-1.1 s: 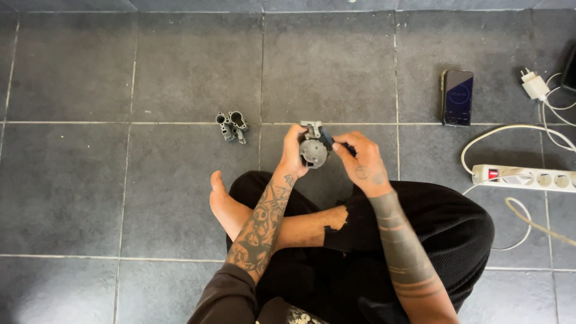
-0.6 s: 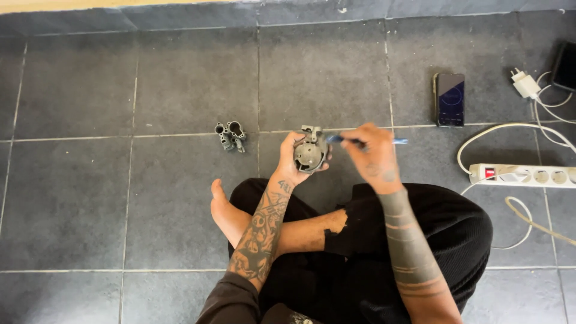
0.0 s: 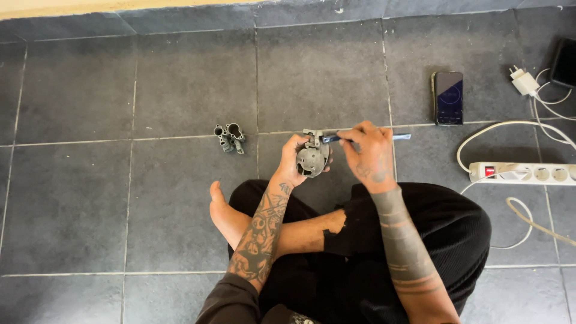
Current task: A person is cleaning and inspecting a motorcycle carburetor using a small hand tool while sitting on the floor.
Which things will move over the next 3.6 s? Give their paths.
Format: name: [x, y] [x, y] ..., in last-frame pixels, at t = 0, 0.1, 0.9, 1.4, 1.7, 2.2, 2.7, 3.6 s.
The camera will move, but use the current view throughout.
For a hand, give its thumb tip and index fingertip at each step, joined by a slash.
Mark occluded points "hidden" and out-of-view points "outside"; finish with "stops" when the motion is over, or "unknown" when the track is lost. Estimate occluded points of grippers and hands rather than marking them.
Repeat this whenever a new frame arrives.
blue toothbrush: [364, 138] [361, 142] [338, 162] [351, 161] [355, 156] [361, 148] [357, 152] [356, 155]
left hand: [309, 139]/[315, 146] [306, 141]/[315, 145] [297, 148]/[315, 136] [302, 148]/[315, 137] [295, 142]/[308, 129] [315, 156]/[324, 131] [312, 154]/[324, 132] [309, 150]/[321, 137]
right hand: [341, 144]/[338, 140] [340, 147]/[337, 141] [329, 160]/[327, 149] [337, 157]/[331, 149] [342, 153]/[336, 145] [341, 149]/[335, 145] [342, 153]/[337, 149] [339, 159]/[334, 153]

